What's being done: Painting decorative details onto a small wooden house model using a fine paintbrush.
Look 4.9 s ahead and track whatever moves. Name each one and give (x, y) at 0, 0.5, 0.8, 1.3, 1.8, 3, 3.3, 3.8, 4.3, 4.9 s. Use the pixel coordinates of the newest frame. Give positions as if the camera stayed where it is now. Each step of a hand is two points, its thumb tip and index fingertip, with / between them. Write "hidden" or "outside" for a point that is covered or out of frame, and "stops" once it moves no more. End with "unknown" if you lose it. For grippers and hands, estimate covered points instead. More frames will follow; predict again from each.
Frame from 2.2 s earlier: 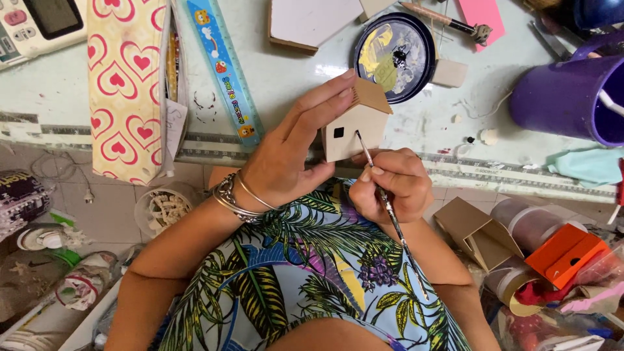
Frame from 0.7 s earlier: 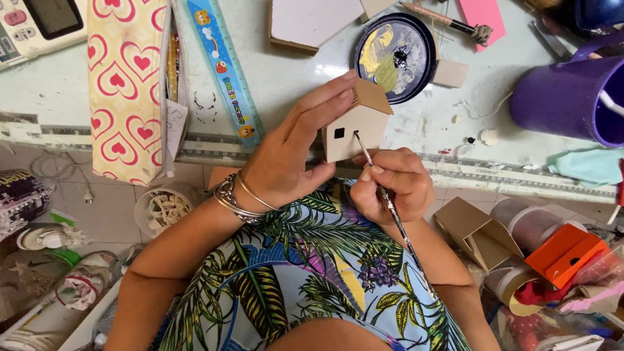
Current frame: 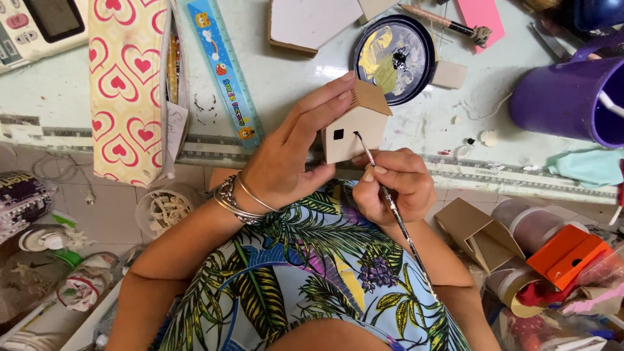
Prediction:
fine paintbrush with black speckled handle: (397, 216) (398, 217) (398, 217) (400, 219) (411, 214) (407, 211) (407, 211) (409, 213) (420, 201) (415, 217)
left hand: (329, 159)/(347, 98) (328, 163)/(346, 98) (329, 163)/(346, 96) (329, 157)/(347, 98) (330, 162)/(346, 96) (329, 158)/(346, 95) (330, 157)/(347, 96) (329, 157)/(346, 96) (338, 161)/(344, 86) (327, 147)/(325, 92)
right hand: (372, 166)/(381, 176) (373, 165)/(384, 176) (373, 165)/(383, 176) (366, 176)/(385, 178) (376, 174)/(393, 181) (370, 167)/(389, 179) (370, 165)/(386, 181) (370, 167)/(394, 178) (400, 167)/(407, 167) (389, 184)/(393, 187)

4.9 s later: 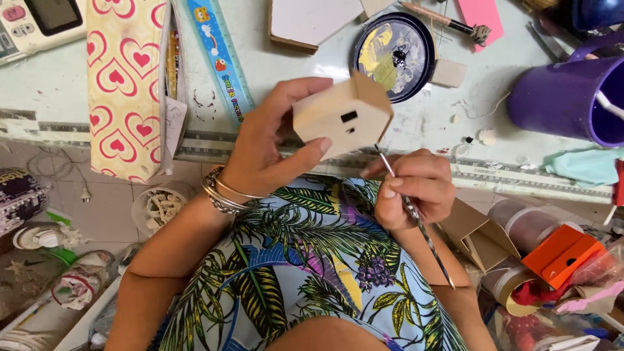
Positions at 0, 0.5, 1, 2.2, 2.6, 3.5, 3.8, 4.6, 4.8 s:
fine paintbrush with black speckled handle: (414, 215) (396, 209) (385, 207) (386, 208) (404, 199) (389, 203) stops
left hand: (326, 144)/(325, 89) (331, 130)/(322, 75) (331, 131)/(322, 82) stops
right hand: (389, 182)/(392, 185) (367, 168)/(384, 178) (357, 164)/(376, 174) (356, 162)/(374, 174) (373, 165)/(381, 167) (360, 166)/(376, 170) stops

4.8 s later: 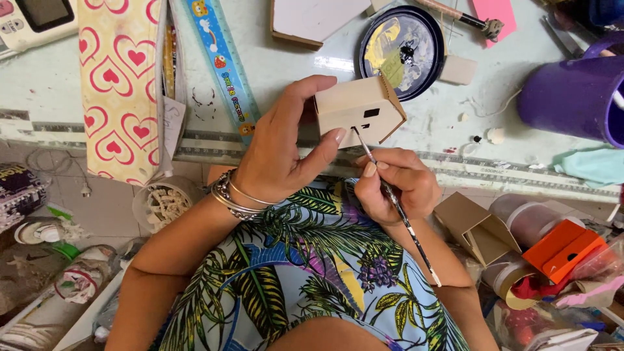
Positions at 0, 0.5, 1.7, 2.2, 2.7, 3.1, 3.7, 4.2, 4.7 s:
right hand: (368, 164)/(384, 172) (374, 162)/(390, 170) (366, 167)/(384, 173) (373, 161)/(388, 170) (380, 163)/(398, 173) (371, 168)/(389, 175) (371, 164)/(390, 174) (369, 164)/(388, 174) (369, 165)/(385, 173)

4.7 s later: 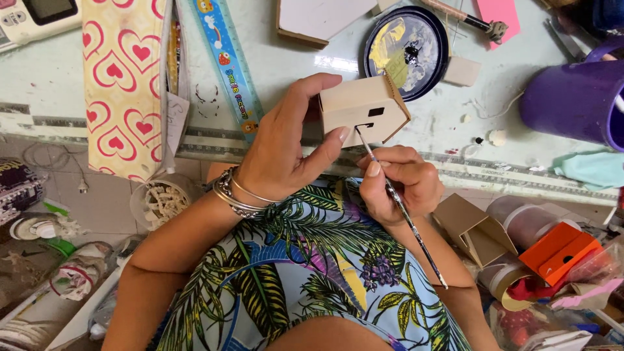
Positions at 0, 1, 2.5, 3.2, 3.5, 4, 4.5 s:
small wooden house model: (364, 110) (363, 109) (364, 110) (323, 110) (283, 127) (281, 133) (362, 116)
fine paintbrush with black speckled handle: (402, 207) (403, 213) (400, 215) (488, 205) outside (583, 50) outside
left hand: (342, 132)/(333, 80) (342, 131)/(333, 80) (342, 131)/(333, 80) (307, 134)/(291, 86) (272, 149)/(248, 107) (271, 155)/(247, 115) (341, 138)/(329, 88)
right hand: (373, 165)/(389, 173) (374, 171)/(393, 183) (371, 168)/(386, 180) (475, 190)/(484, 161) (588, 63)/(586, 61) (523, 36)/(522, 25) (583, 126)/(592, 133)

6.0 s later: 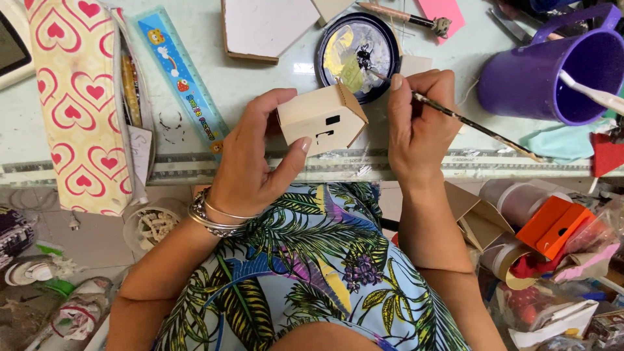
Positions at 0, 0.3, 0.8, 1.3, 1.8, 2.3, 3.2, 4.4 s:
fine paintbrush with black speckled handle: (455, 116) (452, 118) (436, 126) (460, 169) (391, 216) (382, 210) (385, 210) (381, 211)
right hand: (403, 79)/(408, 95) (404, 80)/(407, 94) (394, 89)/(397, 89) (419, 132)/(419, 125) (345, 174)/(367, 180) (340, 172)/(361, 177) stops

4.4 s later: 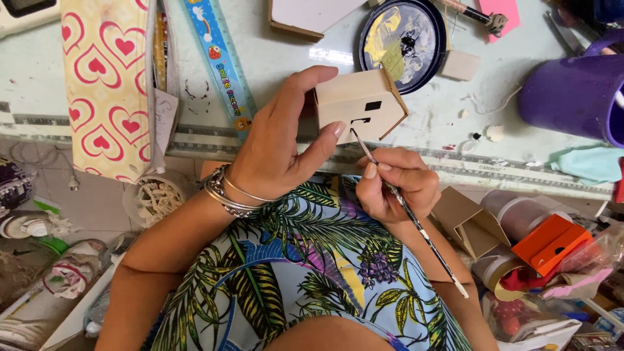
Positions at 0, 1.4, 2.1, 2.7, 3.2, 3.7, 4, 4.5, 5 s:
fine paintbrush with black speckled handle: (409, 213) (420, 213) (425, 212) (412, 216) stops
right hand: (370, 165)/(389, 173) (380, 163)/(399, 171) (385, 165)/(406, 175) (373, 167)/(378, 179) (368, 169)/(374, 182) (368, 168)/(373, 182) (369, 169)/(379, 182) (372, 169)/(382, 182) (371, 171)/(386, 182)

